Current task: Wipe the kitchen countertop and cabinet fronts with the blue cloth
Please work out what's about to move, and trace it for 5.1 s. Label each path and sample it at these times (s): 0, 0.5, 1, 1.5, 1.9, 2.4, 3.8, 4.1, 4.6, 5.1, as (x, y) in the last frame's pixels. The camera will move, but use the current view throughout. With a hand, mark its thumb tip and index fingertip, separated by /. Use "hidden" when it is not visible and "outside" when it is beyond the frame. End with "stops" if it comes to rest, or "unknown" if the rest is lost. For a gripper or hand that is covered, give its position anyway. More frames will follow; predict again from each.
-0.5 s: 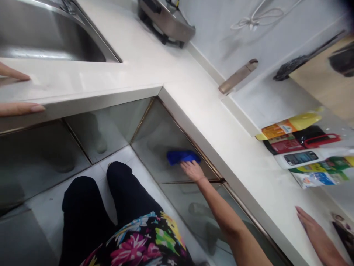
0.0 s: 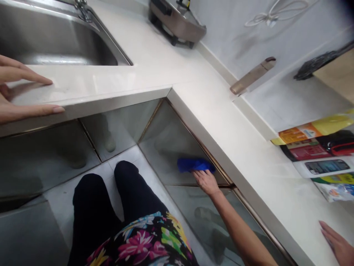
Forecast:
blue cloth: (195, 166) (197, 161) (162, 113) (160, 102) (205, 86) (194, 86) (180, 80) (166, 84) (8, 107) (18, 104)
right hand: (197, 176)/(190, 172) (197, 173)/(192, 168) (161, 123)/(156, 119) (162, 113)/(153, 110) (204, 87)/(202, 85) (184, 87)/(186, 82) (168, 81)/(172, 78) (153, 91)/(156, 82) outside (21, 143)/outside

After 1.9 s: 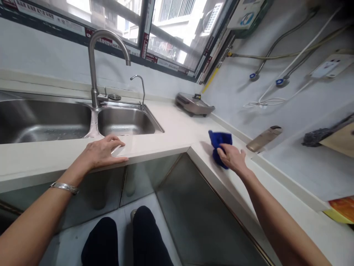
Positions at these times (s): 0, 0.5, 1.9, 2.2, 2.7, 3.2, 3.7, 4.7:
blue cloth: (220, 147) (213, 144) (200, 140) (189, 144) (109, 155) (113, 154) (160, 148) outside
left hand: (126, 157)/(123, 147) (127, 157)/(123, 146) (16, 145)/(16, 150) (22, 148)/(16, 151) (21, 149)/(16, 151) (7, 149)/(14, 153) outside outside/(13, 253)
right hand: (220, 148)/(218, 145) (204, 145)/(205, 141) (190, 141)/(193, 139) (180, 148)/(182, 142) (89, 178)/(90, 158) (105, 175)/(97, 159) (150, 158)/(151, 147) outside

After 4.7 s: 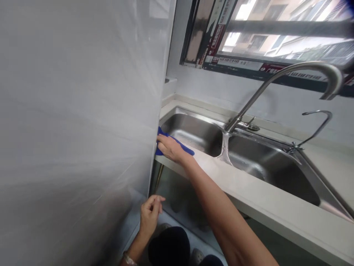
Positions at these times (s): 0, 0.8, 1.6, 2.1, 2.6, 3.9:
blue cloth: (172, 145) (196, 157) outside outside hidden outside
left hand: (160, 196)/(165, 201) (177, 202)/(177, 204) (270, 187)/(261, 174) (272, 190)/(258, 169) (275, 191)/(260, 169) outside
right hand: (159, 145)/(150, 140) (190, 164)/(183, 156) outside unknown

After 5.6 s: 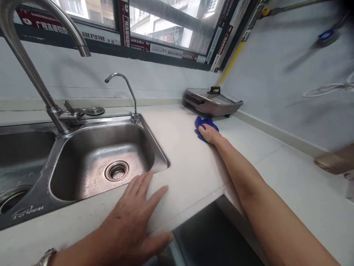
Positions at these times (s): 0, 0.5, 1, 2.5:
blue cloth: (205, 128) (237, 153) (198, 160) (276, 174)
left hand: (165, 236)/(166, 189) (159, 191)/(156, 190) (157, 189)/(158, 186) (153, 184)/(157, 179)
right hand: (199, 127)/(201, 125) (228, 155)/(226, 148) (190, 168)/(188, 155) (265, 172)/(264, 165)

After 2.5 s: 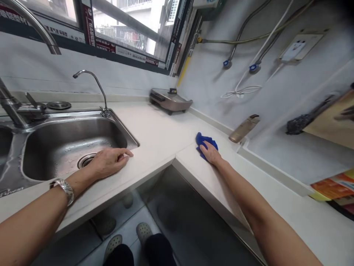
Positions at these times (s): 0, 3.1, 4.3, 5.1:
blue cloth: (206, 146) (175, 123) (252, 208) (210, 176)
right hand: (200, 145)/(201, 142) (167, 125)/(169, 122) (254, 220)/(242, 198) (213, 189)/(203, 173)

